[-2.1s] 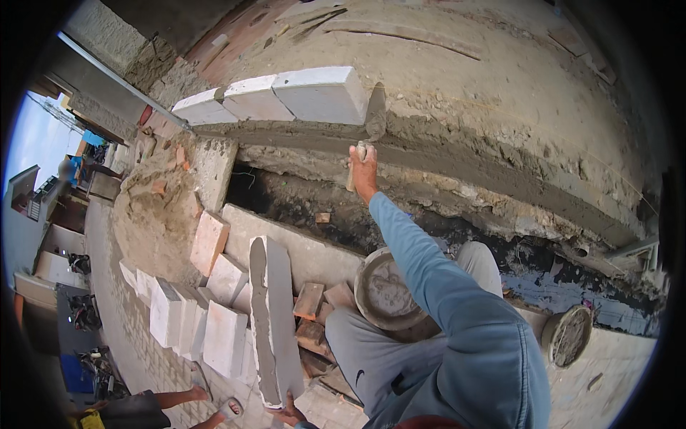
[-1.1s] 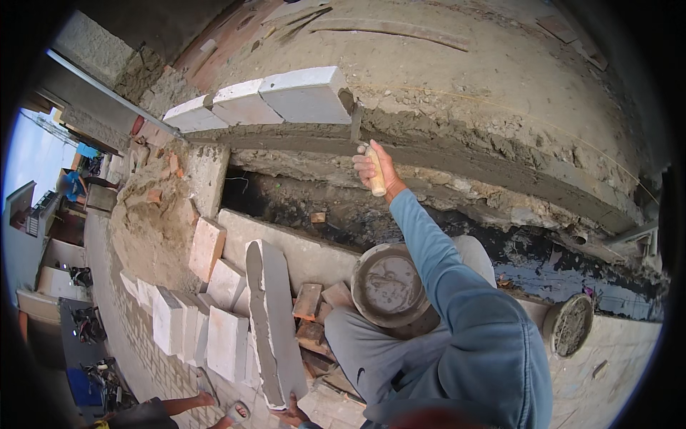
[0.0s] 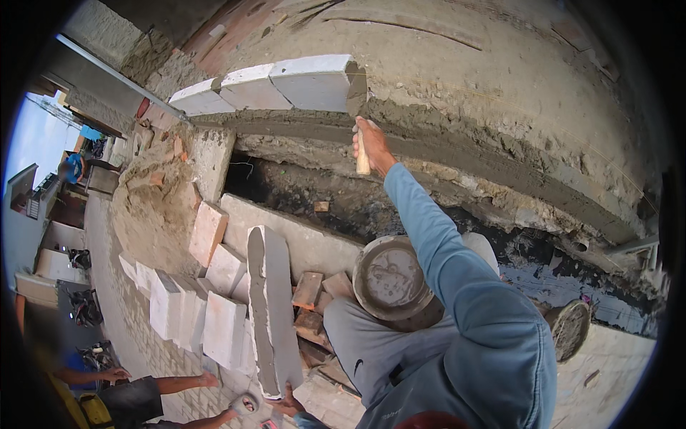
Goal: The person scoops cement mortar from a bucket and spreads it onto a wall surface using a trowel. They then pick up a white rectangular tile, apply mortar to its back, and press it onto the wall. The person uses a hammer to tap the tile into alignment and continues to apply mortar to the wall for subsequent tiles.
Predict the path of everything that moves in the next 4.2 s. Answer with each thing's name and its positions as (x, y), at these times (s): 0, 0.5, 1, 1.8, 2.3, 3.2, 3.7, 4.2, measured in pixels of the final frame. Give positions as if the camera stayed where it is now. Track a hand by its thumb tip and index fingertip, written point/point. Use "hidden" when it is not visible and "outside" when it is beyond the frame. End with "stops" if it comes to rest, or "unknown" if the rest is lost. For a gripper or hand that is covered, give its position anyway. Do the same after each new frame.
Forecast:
wooden-handled trowel: (359, 114) (379, 216) (401, 273) (421, 272) stops
long white rectangular block: (273, 311) (271, 309) (268, 317) (231, 296) (233, 264) (310, 186) (366, 170) (500, 37)
left hand: (289, 384)/(265, 386) (291, 381)/(266, 383) (287, 381)/(263, 383) (222, 264)/(192, 255) (247, 285)/(198, 281) (314, 252)/(272, 237) (316, 241)/(291, 214) (292, 1)/outside
right hand: (361, 119)/(358, 129) (390, 226)/(394, 217) (412, 273)/(407, 256) (198, 276)/(192, 246) (265, 241)/(214, 195) (291, 217)/(262, 212) (433, 144)/(401, 101) (611, 72)/(604, 52)

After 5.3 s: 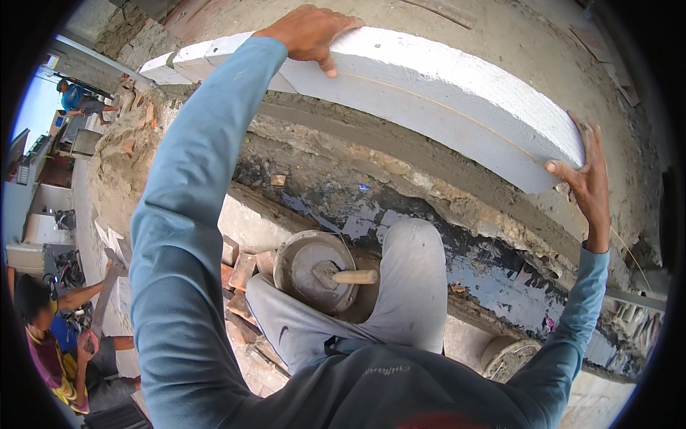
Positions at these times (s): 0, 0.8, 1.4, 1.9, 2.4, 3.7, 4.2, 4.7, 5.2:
long white rectangular block: (450, 99) (455, 106) (453, 98) (463, 104) (439, 97) (425, 91) (425, 91) (425, 91) (433, 86)
claw hammer: hidden hidden hidden hidden hidden (278, 358) (228, 348) (327, 114) (320, 152)
left hand: (331, 67)/(358, 24) (327, 61)/(358, 18) (360, 38)/(351, 18) (366, 39)/(358, 18) (372, 38)/(368, 20) (282, 361)/(277, 369) (221, 341)/(224, 338) (302, 175)/(302, 161) (434, 43)/(428, 30)
right hand: (546, 168)/(569, 121) (545, 156)/(569, 108) (537, 200)/(559, 185) (516, 183)/(549, 143) (522, 180)/(546, 154) (498, 199)/(508, 203) (414, 259)/(422, 254) (363, 188)/(383, 162) (384, 182)/(388, 158)

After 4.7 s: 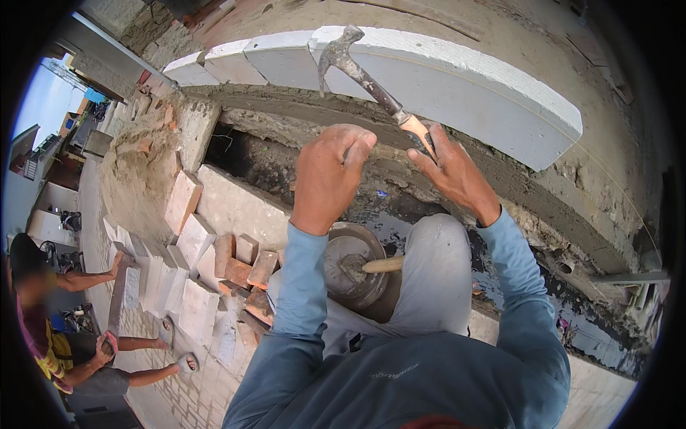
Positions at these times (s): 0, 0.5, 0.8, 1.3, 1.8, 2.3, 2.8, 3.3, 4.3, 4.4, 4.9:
claw hammer: (381, 94) (359, 141) (367, 120) (447, 159) (514, 205) (550, 182) (554, 108) hidden hidden hidden (543, 184)
left hand: (372, 128)/(367, 122) (460, 48)/(454, 38) (459, 47)/(452, 38) (454, 49)/(446, 37) (449, 48)/(443, 39) (447, 47)/(440, 38) (449, 47)/(441, 35) (465, 55)/(449, 46) (460, 58)/(445, 46) (460, 58)/(446, 47) (464, 53)/(450, 43)
right hand: (410, 159)/(422, 143) (417, 169)/(419, 151) (413, 152)/(409, 139) (458, 200)/(472, 183) (512, 235)/(517, 238) (550, 236)/(551, 218) (574, 143)/(577, 158) unknown

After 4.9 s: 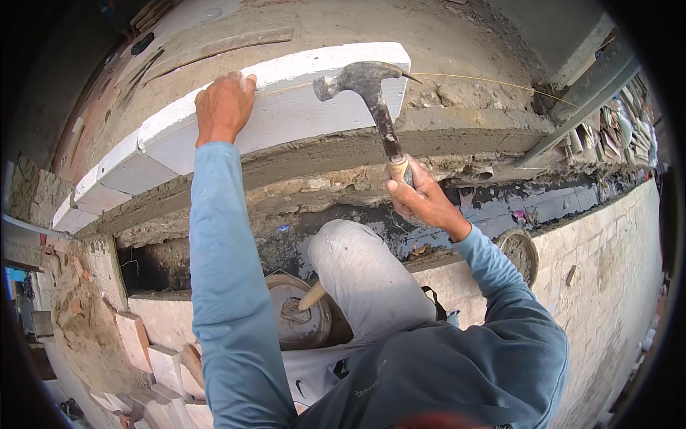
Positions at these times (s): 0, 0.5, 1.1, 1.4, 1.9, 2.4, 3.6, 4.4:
long white rectangular block: (273, 105) (281, 103) (296, 103) (277, 99) (274, 107) (269, 112) (271, 108) (264, 110)
claw hammer: (388, 137) (483, 142) (431, 131) (455, 153) (394, 50) (366, 62) (476, 31) (400, 55)
left hand: (252, 74)/(239, 71) (276, 63)/(265, 62) (272, 64)/(259, 64) (243, 74)/(231, 65) (242, 80)/(225, 72) (244, 84)/(230, 74) (236, 87)/(227, 75) (236, 87)/(226, 76)
right hand: (387, 180)/(385, 175) (461, 151)/(461, 160) (430, 164)/(436, 166) (469, 183)/(473, 176) (435, 71)/(441, 55) (409, 75)/(405, 47) (465, 43)/(476, 30) (437, 86)/(450, 77)

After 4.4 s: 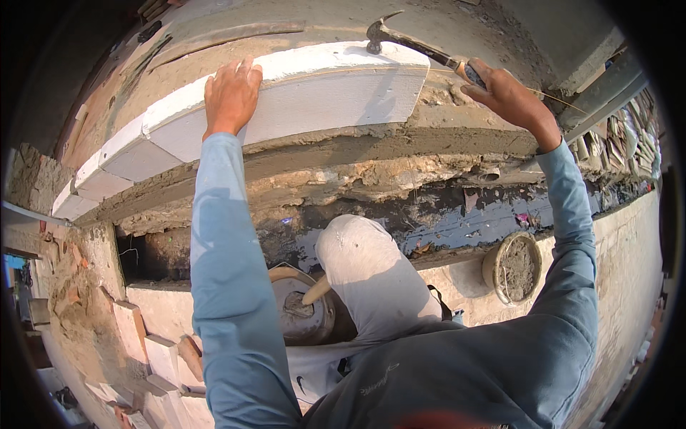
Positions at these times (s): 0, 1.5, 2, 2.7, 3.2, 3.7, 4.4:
long white rectangular block: (289, 94) (290, 98) (283, 102) (305, 103) (316, 86) (314, 89) (300, 92)
claw hammer: (432, 53) (201, 67) (316, 150) (227, 182) (359, 171) (525, 79) (417, 55)
left hand: (263, 68)/(253, 57) (253, 75)/(219, 114) (202, 78)/(179, 70) (222, 84)/(225, 65) (258, 62)/(248, 46) (298, 64)/(286, 50) (296, 65)/(281, 52)
right hand: (467, 87)/(479, 80) (223, 57)/(229, 39) (342, 172)/(341, 152) (251, 179)/(244, 161) (375, 192)/(380, 186) (518, 96)/(497, 98) (444, 74)/(449, 78)

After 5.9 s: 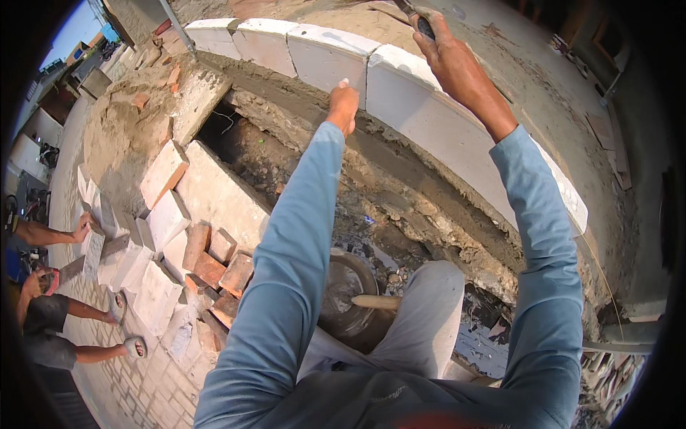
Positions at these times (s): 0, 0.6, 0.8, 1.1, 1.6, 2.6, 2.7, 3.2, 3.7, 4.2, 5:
long white rectangular block: (472, 139) (472, 139) (472, 139) (472, 139) (472, 139) (472, 139) (472, 139) (503, 168) (497, 165) (537, 190) (559, 204)
claw hammer: (413, 15) (387, 41) (384, 45) (389, 42) (377, 36) (561, 130) (588, 141) (594, 152) (598, 167) (601, 180) (578, 168)
left hand: (347, 90)/(338, 83) (312, 47)/(310, 65) (319, 43)/(311, 62) (324, 44)/(319, 62) (326, 43)/(322, 63) (396, 48)/(389, 39) (422, 63)/(414, 53) (420, 73)/(410, 59) (416, 71)/(413, 58) (450, 81)/(441, 68) (499, 123)/(495, 109)
right hand: (406, 47)/(410, 23) (391, 47)/(406, 61) (390, 50)/(403, 63) (402, 48)/(410, 55) (389, 40)/(402, 49) (561, 153)/(558, 171) (581, 162)/(576, 176) (574, 136)/(579, 124) (568, 140)/(575, 134) (604, 204)/(608, 200) (576, 212)/(580, 205)

